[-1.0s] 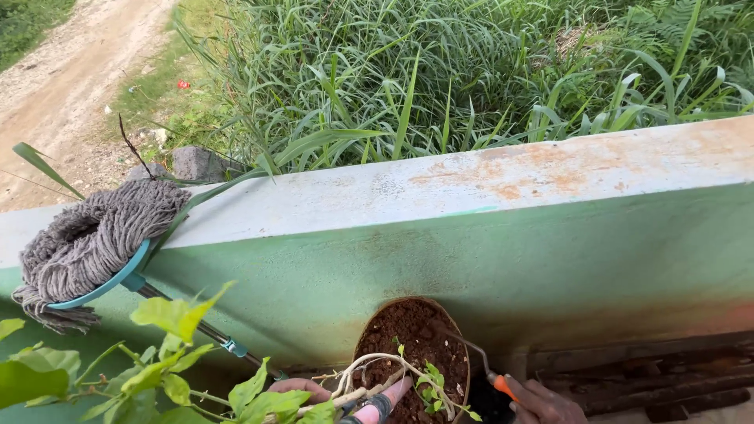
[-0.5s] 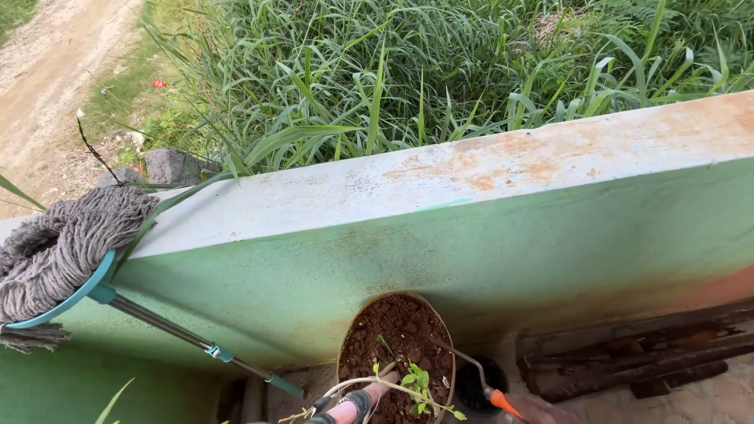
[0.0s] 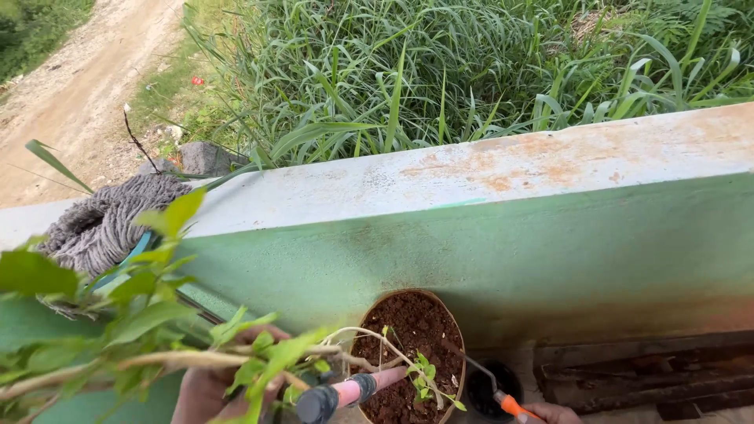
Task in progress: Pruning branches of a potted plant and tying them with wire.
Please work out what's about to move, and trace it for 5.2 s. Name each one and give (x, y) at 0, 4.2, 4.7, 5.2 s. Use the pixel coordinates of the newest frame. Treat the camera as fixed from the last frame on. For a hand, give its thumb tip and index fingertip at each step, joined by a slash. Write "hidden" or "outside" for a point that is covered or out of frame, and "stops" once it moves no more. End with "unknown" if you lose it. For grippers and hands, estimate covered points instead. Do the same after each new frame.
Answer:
orange-handled garden digging tool: (500, 397) (486, 176) stops
blue pruning shears: hidden (377, 186) (364, 202) (364, 202)
right hand: (519, 412)/(516, 411) (400, 226)/(402, 166) (394, 236)/(405, 177) (346, 385)/(340, 392)

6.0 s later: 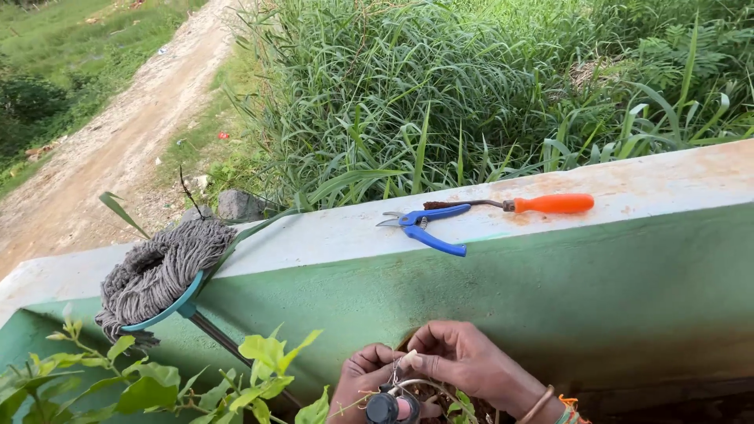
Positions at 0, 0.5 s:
right hand: (411, 362)/(407, 363) (415, 377)/(408, 373)

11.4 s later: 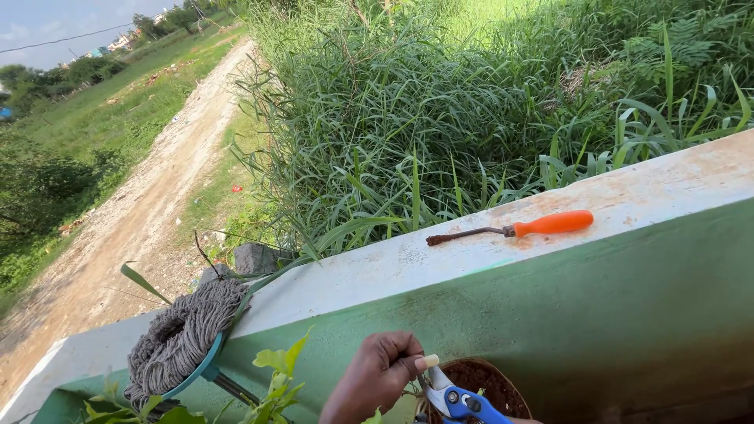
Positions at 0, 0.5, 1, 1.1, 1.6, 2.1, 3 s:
blue pruning shears: hidden hidden hidden (471, 367) (480, 388) (494, 399) (403, 266)
thin tying wire: (422, 383) (413, 383) (415, 377) (425, 377) (420, 366) (426, 378) (428, 378)
left hand: (432, 361)/(419, 377) (422, 360)/(412, 375) (421, 358)/(412, 369) (425, 358)/(417, 373) (417, 331)/(416, 354) (421, 348)/(416, 364) (424, 351)/(421, 371)

